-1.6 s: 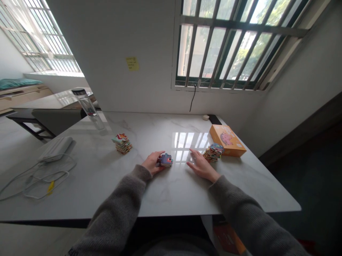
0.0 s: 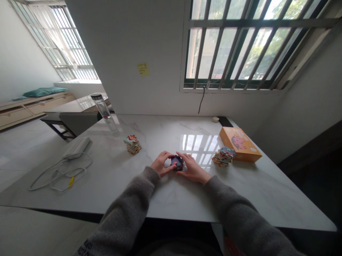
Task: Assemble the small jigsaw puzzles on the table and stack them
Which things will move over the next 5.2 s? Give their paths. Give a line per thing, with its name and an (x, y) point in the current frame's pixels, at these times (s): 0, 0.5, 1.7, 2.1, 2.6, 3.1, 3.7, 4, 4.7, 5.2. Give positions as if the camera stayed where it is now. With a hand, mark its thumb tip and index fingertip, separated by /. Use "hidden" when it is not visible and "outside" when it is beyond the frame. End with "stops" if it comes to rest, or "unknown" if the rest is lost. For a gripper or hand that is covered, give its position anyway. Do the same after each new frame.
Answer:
purple puzzle piece with red patch: (177, 161) (177, 161) (158, 164) stops
gray-blue puzzle piece: hidden hidden (176, 161) (189, 151) (190, 158) stops
dark puzzle piece with red figure: hidden hidden hidden (177, 160) (177, 160) (176, 161) (176, 173) (173, 185) stops
red and teal puzzle piece: hidden hidden hidden hidden hidden hidden (176, 160) (177, 162) (179, 163) (183, 161)
left hand: (175, 166)/(176, 157) (176, 166)/(177, 157) (159, 167)/(159, 165) (174, 167)/(174, 158) (173, 167)/(175, 160) (170, 167)/(170, 162) (167, 163)/(169, 160) (174, 166)/(174, 161) (177, 168)/(175, 166) (174, 168)/(176, 159)
right hand: (178, 173)/(175, 152) (176, 169)/(176, 149) (179, 167)/(178, 163) (189, 156)/(190, 151) (189, 161)/(190, 158) (179, 167)/(176, 159) (180, 180)/(177, 176) (180, 192)/(171, 189) (186, 159)/(185, 151) (186, 158)/(185, 155)

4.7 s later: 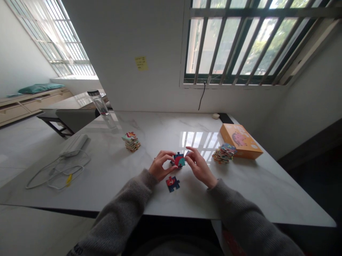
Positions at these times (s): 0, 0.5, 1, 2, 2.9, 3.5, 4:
red and teal puzzle piece: (179, 160) (183, 158) (190, 174) (191, 179) stops
teal leaf-pattern corner puzzle piece: hidden (176, 159) (176, 159) (179, 163) (150, 187) (152, 191) (152, 191)
left hand: (177, 166)/(175, 163) (174, 166)/(176, 156) (172, 163)/(175, 160) (176, 171)/(178, 164) (145, 192)/(150, 186) (174, 165)/(176, 157) (171, 162)/(175, 158)
right hand: (186, 157)/(185, 148) (186, 155)/(184, 153) (192, 169)/(188, 169) (181, 165)/(180, 160) (187, 162)/(183, 158) (186, 163)/(181, 159) (186, 163)/(180, 160)

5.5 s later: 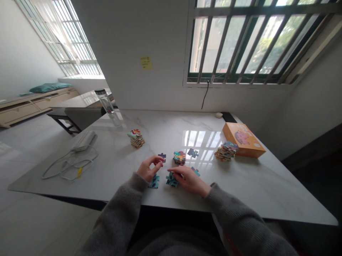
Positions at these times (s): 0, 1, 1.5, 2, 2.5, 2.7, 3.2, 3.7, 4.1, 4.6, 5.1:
dark puzzle piece with red figure: (177, 179) (177, 179) (177, 179) (177, 179) (177, 179) (180, 180) (180, 178) (181, 178) (162, 169) (155, 161) (157, 162)
teal and purple leaf puzzle piece: (172, 180) (165, 186) stops
left hand: (161, 163)/(163, 162) (152, 188)/(157, 183) (153, 187)/(157, 184) (154, 187)/(159, 185) (154, 172)/(157, 168) (155, 159)/(158, 151) (158, 162)/(160, 155) (159, 159)/(159, 153) (157, 159)/(161, 156) (152, 162)/(159, 157) (153, 162)/(160, 158)
right hand: (173, 175)/(167, 173) (175, 184)/(169, 180) (161, 191)/(161, 184) (162, 188)/(161, 184) (190, 175)/(185, 170) (187, 177)/(184, 171) (189, 181)/(184, 172) (190, 181)/(186, 174) (170, 168)/(169, 166) (163, 158)/(164, 157) (163, 165)/(162, 163)

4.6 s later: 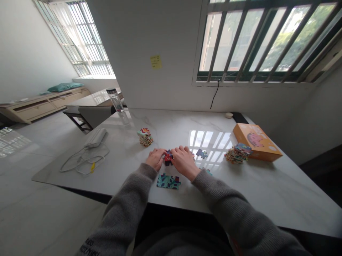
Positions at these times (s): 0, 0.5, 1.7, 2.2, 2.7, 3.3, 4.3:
green and orange puzzle piece: (188, 155) (188, 155) (188, 155) (188, 155) (189, 155) (203, 152) (213, 164)
left hand: (160, 160)/(167, 156) (162, 160)/(168, 156) (169, 163)/(171, 157) (169, 159)/(170, 155) (186, 158)/(188, 148) (184, 159)/(187, 151) (184, 159)/(186, 155)
right hand: (172, 157)/(172, 156) (172, 164)/(170, 162) (174, 161)/(171, 158) (192, 160)/(190, 157) (191, 159)/(191, 155) (205, 157)/(205, 152) (212, 165)/(208, 160)

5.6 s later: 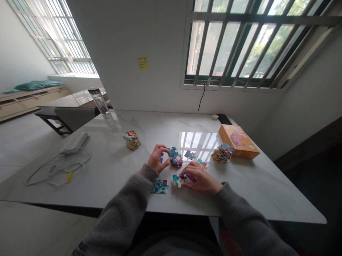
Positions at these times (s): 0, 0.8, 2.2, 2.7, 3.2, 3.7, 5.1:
light blue puzzle piece: (173, 152) (179, 159) (180, 146) stops
green and purple puzzle piece: (177, 161) hidden (176, 155) (179, 158) (195, 194) stops
blue and orange puzzle piece: hidden hidden hidden hidden (178, 160) (178, 160) (193, 147)
left hand: (170, 158)/(169, 154) (174, 164)/(175, 160) (172, 161)/(171, 156) (170, 160)/(173, 155) (174, 164)/(175, 159) stops
right hand: (182, 184)/(181, 178) (183, 166)/(182, 160) (179, 160)/(175, 151) (186, 163)/(182, 155) (202, 198)/(196, 191) (200, 183)/(197, 183) (194, 148)/(194, 147)

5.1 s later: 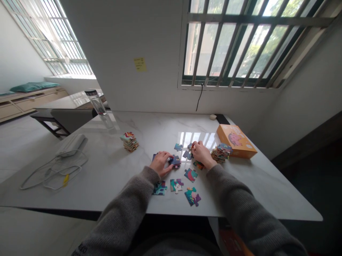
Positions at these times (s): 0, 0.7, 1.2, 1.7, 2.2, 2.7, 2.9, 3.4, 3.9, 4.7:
dark navy puzzle piece: (174, 160) (176, 158) (176, 157) (175, 155) (175, 155) (159, 148) (158, 151) stops
left hand: (172, 165)/(173, 159) (173, 162)/(176, 158) (174, 163)/(175, 156) (171, 162)/(173, 156) (150, 152)/(152, 149) (150, 158)/(153, 157) (151, 158)/(152, 157) (154, 160)/(156, 154) stops
right hand: (193, 148)/(192, 147) (179, 155)/(176, 150) (178, 156)/(176, 152) (179, 161)/(175, 153) (179, 160)/(178, 152) (160, 152)/(161, 147) (159, 153)/(160, 149) (162, 153)/(160, 150) (161, 155)/(158, 153) (160, 156)/(158, 158)

